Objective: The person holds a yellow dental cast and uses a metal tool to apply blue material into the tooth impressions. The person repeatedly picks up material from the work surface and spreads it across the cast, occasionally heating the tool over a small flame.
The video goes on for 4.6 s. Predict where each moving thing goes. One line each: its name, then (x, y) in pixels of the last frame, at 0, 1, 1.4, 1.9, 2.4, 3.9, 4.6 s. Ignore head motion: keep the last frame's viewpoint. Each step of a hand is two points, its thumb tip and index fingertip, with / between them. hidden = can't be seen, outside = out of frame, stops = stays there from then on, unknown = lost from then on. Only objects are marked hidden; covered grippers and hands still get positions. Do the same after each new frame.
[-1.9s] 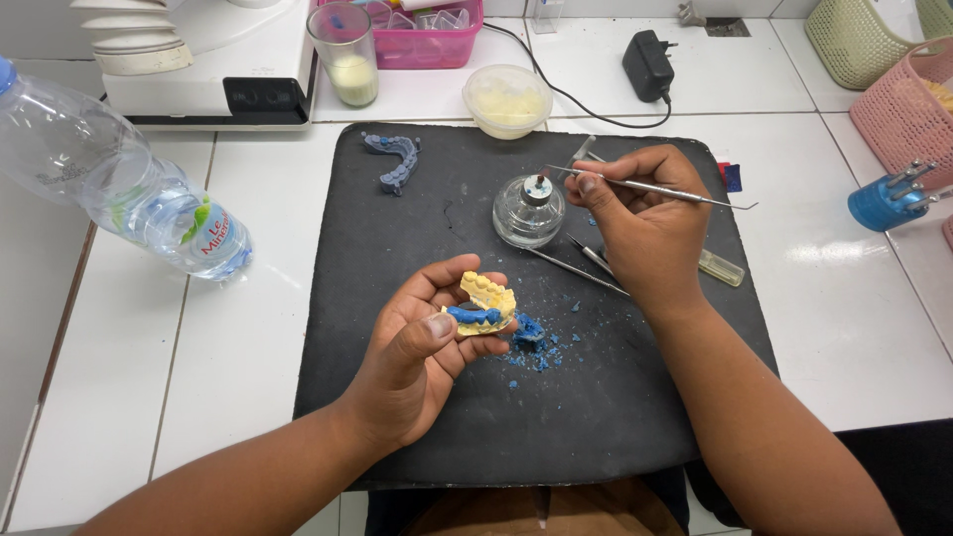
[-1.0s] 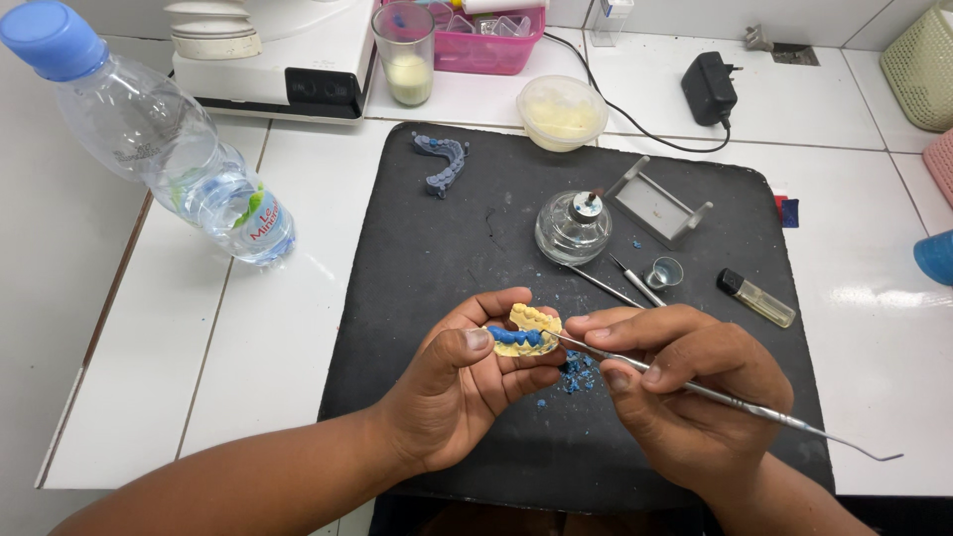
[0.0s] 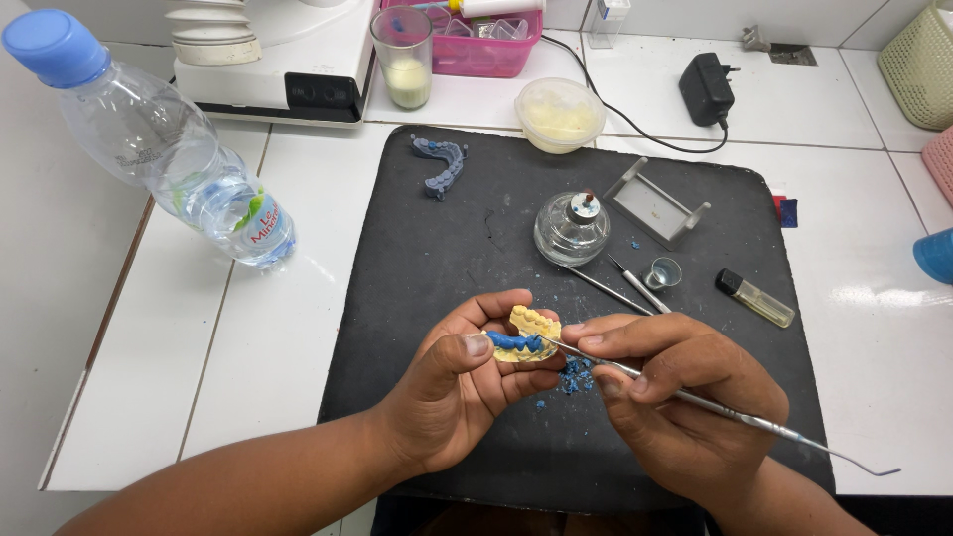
yellow dental cast with blue wax: (524, 335) (527, 337) (528, 338) (509, 312) (510, 316) (512, 326) (515, 331)
long double-ended metal wax tool: (710, 405) (715, 415) (717, 417) (678, 309) (664, 311) (659, 293) (728, 233)
left hand: (490, 332)/(527, 300) (491, 333)/(528, 299) (491, 333)/(528, 300) (471, 318)/(505, 270) (474, 319)/(510, 273) (475, 335)/(512, 284) (477, 342)/(513, 287)
right hand: (604, 382)/(636, 382) (608, 392)/(641, 397) (609, 394)/(643, 395) (635, 335)/(643, 332) (625, 350)/(627, 344) (618, 335)/(626, 328) (663, 223)/(686, 220)

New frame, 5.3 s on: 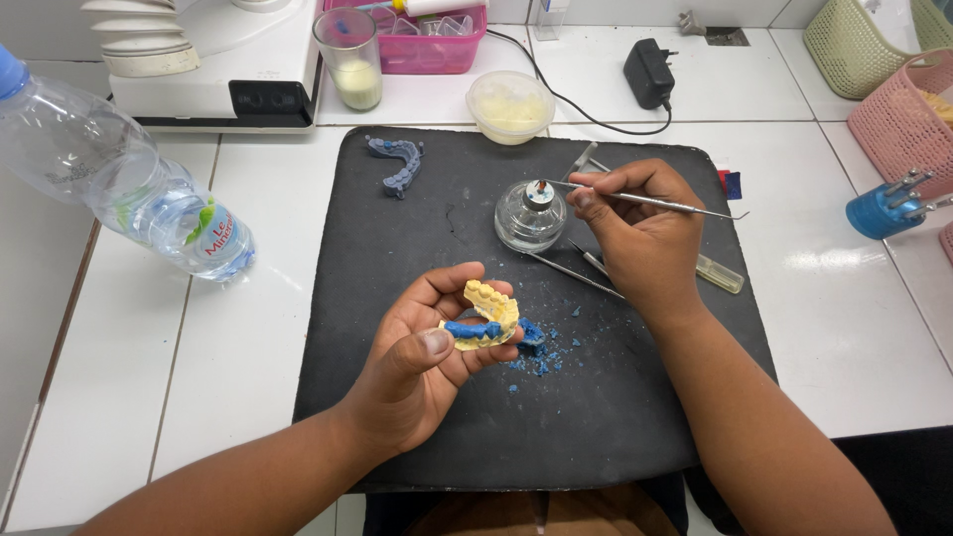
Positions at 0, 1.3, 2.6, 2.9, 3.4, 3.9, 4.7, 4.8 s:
long double-ended metal wax tool: (643, 199) (645, 201) (651, 343) (652, 346) (656, 351) (656, 347) stops
right hand: (582, 190)/(599, 187) (581, 191)/(598, 188) (567, 344)/(594, 334) (566, 351)/(593, 342) (565, 354)/(591, 347) (568, 351)/(594, 343) stops

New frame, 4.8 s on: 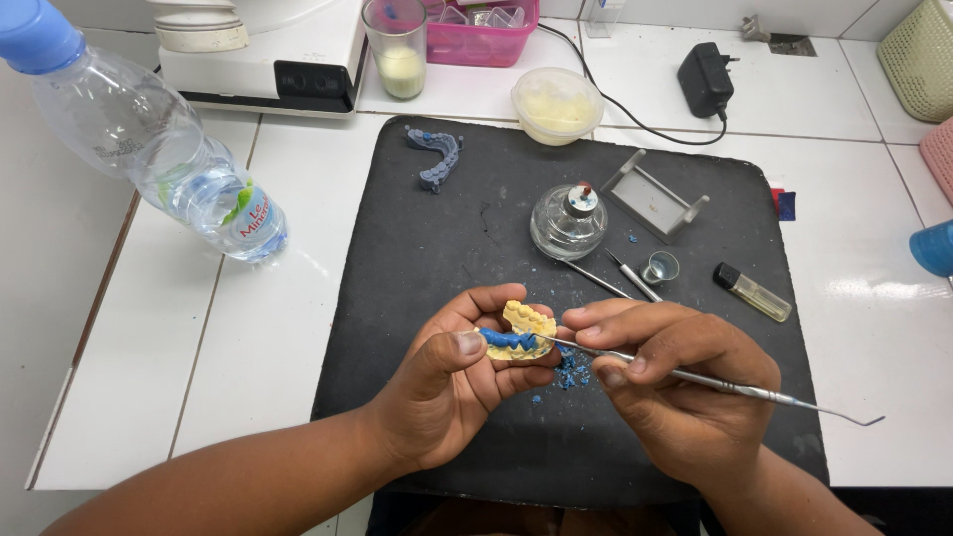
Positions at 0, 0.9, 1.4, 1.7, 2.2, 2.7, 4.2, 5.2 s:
yellow dental cast with blue wax: (520, 332) (522, 330) (523, 330) (519, 330) (455, 260) (469, 270) (477, 277) (485, 285)
long double-ended metal wax tool: (703, 380) (703, 387) (707, 374) (704, 359) (630, 295) (647, 273) (654, 294) (677, 293)
lump of blue wax: (572, 363) (572, 363) (572, 363) (572, 363) (572, 363) (572, 363) (572, 363) (589, 351)
left hand: (480, 329)/(520, 294) (483, 325)/(524, 293) (482, 326)/(523, 294) (479, 324)/(520, 295) (414, 267)/(446, 222) (433, 278)/(462, 230) (441, 284)/(473, 237) (446, 293)/(480, 242)
right hand: (607, 373)/(637, 368) (606, 378)/(635, 374) (621, 371)/(652, 371) (628, 362)/(655, 354) (588, 302)/(584, 297) (597, 296)/(603, 296) (597, 332)/(612, 328) (619, 330)/(631, 326)

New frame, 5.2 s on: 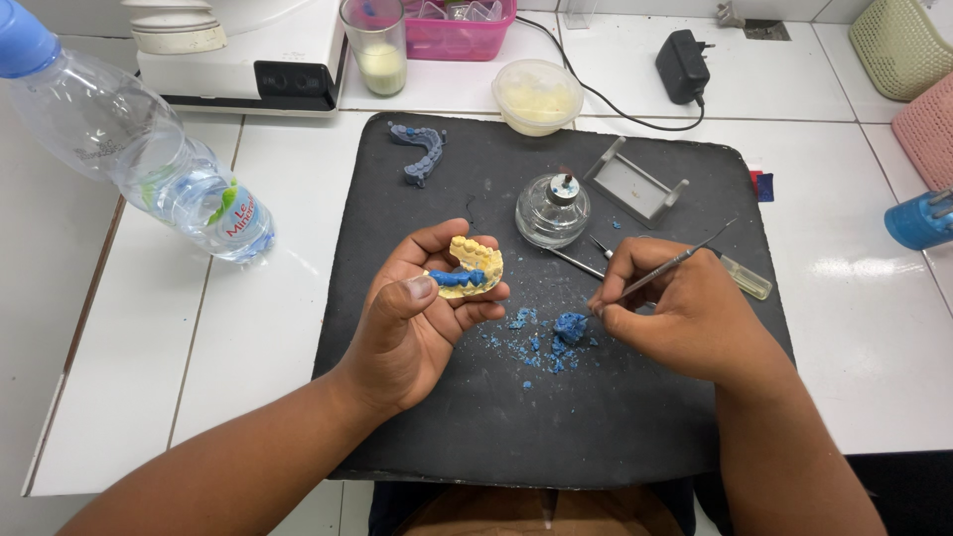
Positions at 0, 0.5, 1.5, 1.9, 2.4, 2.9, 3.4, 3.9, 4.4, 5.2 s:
yellow dental cast with blue wax: (469, 270) (473, 270) (476, 276) (482, 282) stops
long double-ended metal wax tool: (658, 271) (651, 274) (636, 251) (702, 212) (677, 199) (685, 197) (663, 279) (664, 280) (665, 285) (633, 281)
left hand: (429, 277)/(464, 229) (434, 278)/(467, 230) (437, 286)/(473, 235) (445, 287)/(478, 241) stops
right hand: (604, 310)/(615, 306) (602, 317)/(605, 313) (589, 295)/(608, 291) (625, 207)/(646, 207) (610, 186)/(625, 183) (602, 196)/(620, 192) (624, 321)/(620, 318) (623, 323)/(618, 317) (620, 326)/(615, 320) (607, 321)/(621, 312)

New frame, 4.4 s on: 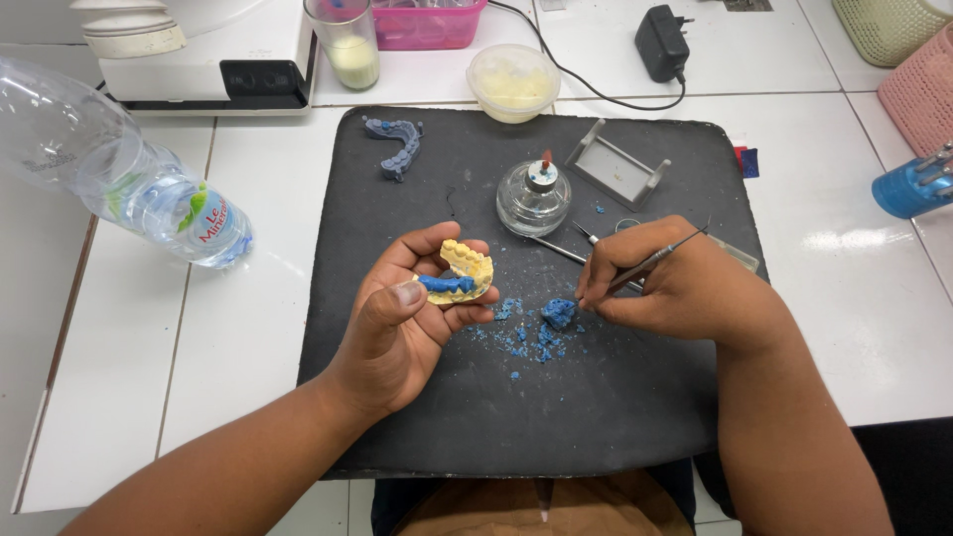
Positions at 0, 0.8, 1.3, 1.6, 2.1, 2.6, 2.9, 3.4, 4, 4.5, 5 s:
long double-ended metal wax tool: (642, 266) (612, 264) (677, 180) (653, 164) (647, 160) (648, 161) (647, 163) (650, 166) (645, 211) (625, 226) (635, 216)
right hand: (599, 311)/(594, 305) (588, 306)/(601, 296) (608, 194)/(621, 191) (594, 158)/(602, 154) (596, 151)/(598, 151) (595, 151)/(598, 150) (594, 153)/(600, 150) (591, 155)/(599, 153) (595, 249)/(606, 236) (582, 276)/(589, 266) (591, 250)/(598, 241)

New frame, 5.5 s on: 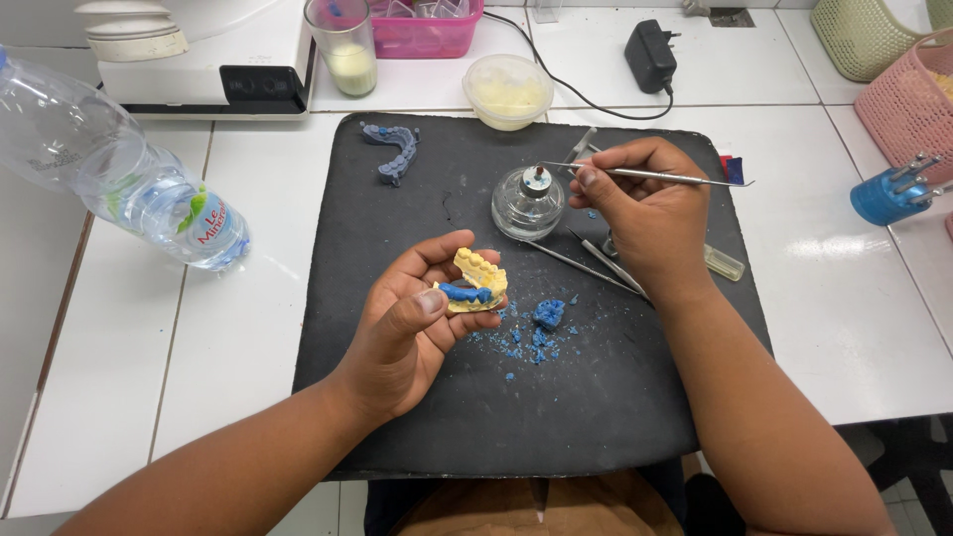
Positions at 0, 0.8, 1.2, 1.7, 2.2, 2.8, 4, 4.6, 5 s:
long double-ended metal wax tool: (648, 174) (662, 275) (658, 312) (653, 311) (650, 311) (653, 313) (694, 286) (623, 267) (621, 267)
left hand: (441, 291)/(468, 240) (437, 276)/(476, 254) (444, 288)/(479, 258) (445, 292)/(480, 261) (447, 293)/(483, 262) (445, 293)/(484, 263) (440, 288)/(478, 254) (434, 285)/(471, 244) (436, 286)/(474, 247)
right hand: (586, 165)/(595, 162) (593, 274)/(607, 265) (570, 311)/(588, 308) (564, 312)/(579, 305) (563, 310)/(577, 304) (565, 313)/(577, 305) (607, 292)/(623, 282) (581, 301)/(587, 297) (581, 300)/(589, 297)

